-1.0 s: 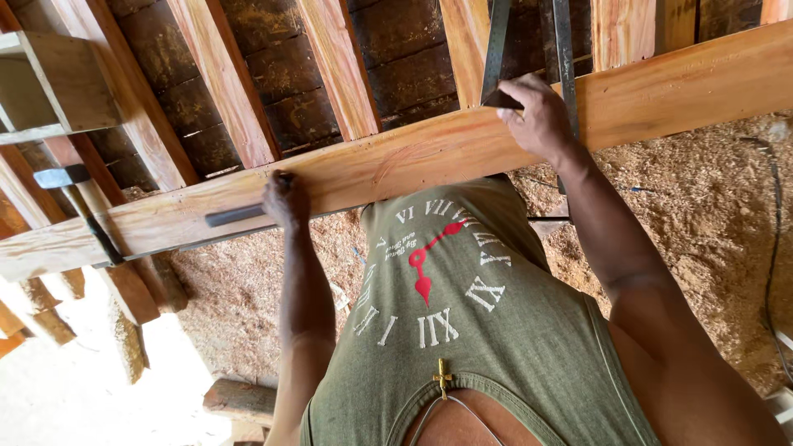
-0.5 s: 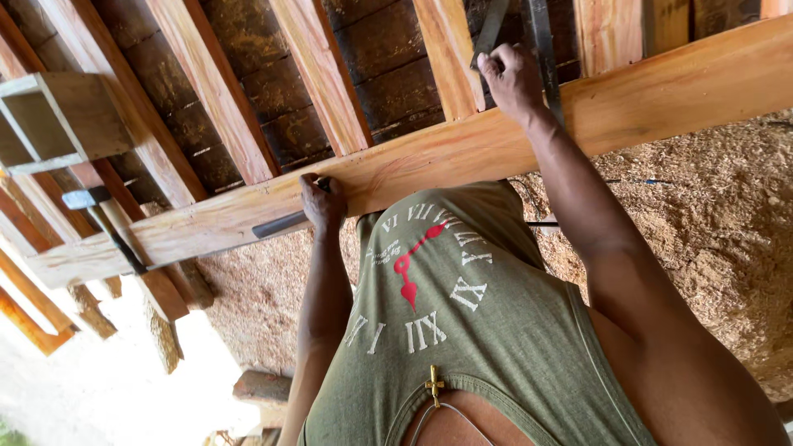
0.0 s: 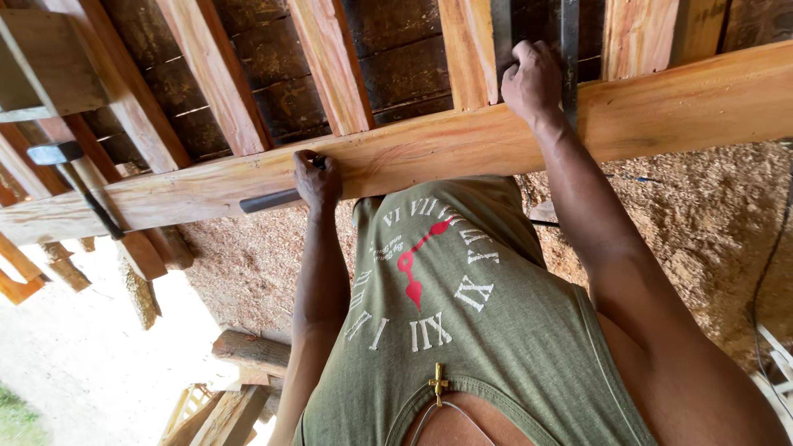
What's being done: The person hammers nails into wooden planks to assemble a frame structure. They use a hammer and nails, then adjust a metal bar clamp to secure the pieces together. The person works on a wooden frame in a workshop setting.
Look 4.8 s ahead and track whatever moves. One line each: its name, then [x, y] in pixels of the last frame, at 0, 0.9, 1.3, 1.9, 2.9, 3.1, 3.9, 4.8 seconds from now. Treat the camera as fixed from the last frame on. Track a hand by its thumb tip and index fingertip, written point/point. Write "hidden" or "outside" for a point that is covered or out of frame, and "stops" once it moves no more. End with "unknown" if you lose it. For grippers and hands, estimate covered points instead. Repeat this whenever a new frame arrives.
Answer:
claw hammer with dark handle: [284, 197] [285, 206] [284, 207] [284, 205] [286, 201] [289, 202] [296, 208] [316, 189]
metal try square: [503, 37] [495, 48] [490, 49] [489, 45] [491, 38] [494, 37] [518, 35] outside
left hand: [327, 160]/[313, 156] [322, 172]/[308, 168] [319, 171]/[305, 168] [321, 170]/[306, 168] [300, 183]/[289, 188] [298, 208]/[288, 193] [310, 211]/[296, 200] [329, 201]/[322, 199]
right hand: [519, 58]/[519, 53] [508, 84]/[513, 85] [503, 89]/[507, 91] [502, 91]/[505, 91] [505, 89]/[508, 89] [506, 87]/[509, 86] [515, 75]/[518, 72] [606, 35]/[630, 16]

